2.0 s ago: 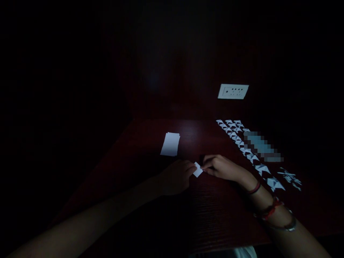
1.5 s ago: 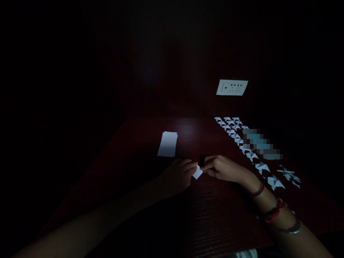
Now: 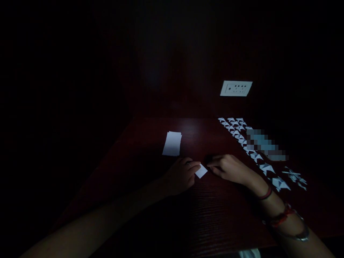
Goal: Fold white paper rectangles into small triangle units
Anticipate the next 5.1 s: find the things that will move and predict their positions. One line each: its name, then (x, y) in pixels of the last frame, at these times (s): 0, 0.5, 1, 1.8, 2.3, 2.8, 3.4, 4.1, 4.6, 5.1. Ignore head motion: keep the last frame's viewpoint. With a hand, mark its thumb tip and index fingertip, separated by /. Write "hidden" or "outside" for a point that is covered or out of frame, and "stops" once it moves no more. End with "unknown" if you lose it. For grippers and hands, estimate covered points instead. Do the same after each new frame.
small folded white paper: (200, 171) (200, 171) (200, 170) (198, 171) (199, 171) (202, 171) (208, 177) (205, 165) (204, 166) (202, 167)
left hand: (194, 176)/(203, 168) (195, 176)/(201, 170) (194, 176)/(201, 171) (188, 176)/(197, 171) (192, 176)/(197, 170) (197, 178)/(199, 171) (196, 177)/(195, 168) (202, 165)/(203, 165) (201, 167)/(203, 166) (198, 168)/(199, 167)
right hand: (214, 169)/(206, 168) (208, 170)/(198, 165) unknown

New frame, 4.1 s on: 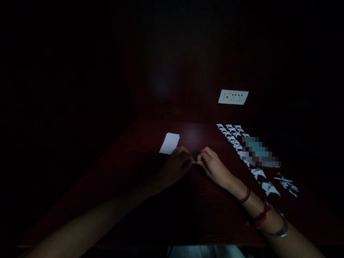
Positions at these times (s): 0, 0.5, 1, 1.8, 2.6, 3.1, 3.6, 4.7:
left hand: (192, 162)/(193, 162) (190, 163)/(192, 163) (187, 164)/(189, 163) (188, 163)/(190, 160) (189, 166)/(191, 166) (184, 161)/(187, 161) (188, 163)/(191, 163) (187, 162)/(189, 163)

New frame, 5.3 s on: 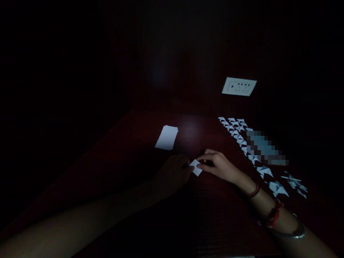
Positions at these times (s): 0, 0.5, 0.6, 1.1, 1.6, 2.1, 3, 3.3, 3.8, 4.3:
right hand: (200, 166)/(196, 161) (199, 160)/(198, 162) (201, 157)/(199, 158) (203, 163)/(196, 157) (204, 165)/(203, 164) (204, 163)/(201, 163) (206, 155)/(205, 149) (206, 158)/(206, 158) (205, 153)/(205, 150) (202, 160)/(201, 153)

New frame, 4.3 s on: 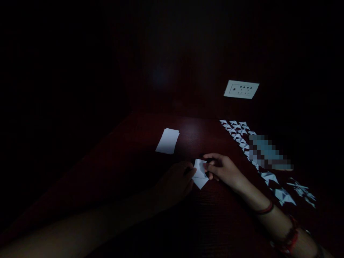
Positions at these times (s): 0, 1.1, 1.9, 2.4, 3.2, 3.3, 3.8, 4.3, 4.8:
small folded white paper: (200, 173) (200, 174) (199, 176) (199, 179) (197, 180) (197, 180) (196, 178) (194, 180) (195, 169)
left hand: (191, 180)/(197, 171) (188, 180)/(198, 173) (194, 183)/(197, 168) (194, 179)/(199, 169) (191, 176)/(194, 172) (190, 175)/(194, 172) (187, 173)/(194, 171) stops
right hand: (205, 165)/(203, 158) (205, 172)/(197, 164) (201, 172)/(200, 170) (200, 175)/(195, 168) (202, 177)/(198, 175) (201, 177)/(199, 175) (202, 171)/(198, 170) (201, 175)/(193, 170) (199, 172)/(197, 165)

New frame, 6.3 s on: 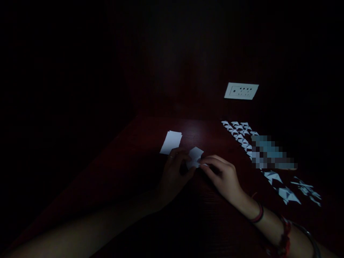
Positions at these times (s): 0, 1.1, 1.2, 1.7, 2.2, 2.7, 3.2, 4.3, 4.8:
small folded white paper: (195, 158) (199, 157) (195, 154) (194, 151) (196, 155) (198, 154) (195, 153) (200, 153) (197, 153)
left hand: (193, 168)/(192, 162) (191, 163)/(197, 159) (191, 163)/(196, 160) (193, 165)/(190, 157) (193, 164)/(192, 153) (192, 162)/(196, 153) (192, 165)/(191, 156) (191, 162)/(194, 160) (190, 162)/(194, 158)
right hand: (204, 166)/(199, 165) (206, 164)/(199, 160) (205, 164)/(197, 160) (208, 163)/(199, 158) (209, 163)/(200, 159) (208, 162)/(199, 155) (207, 162)/(198, 156) stops

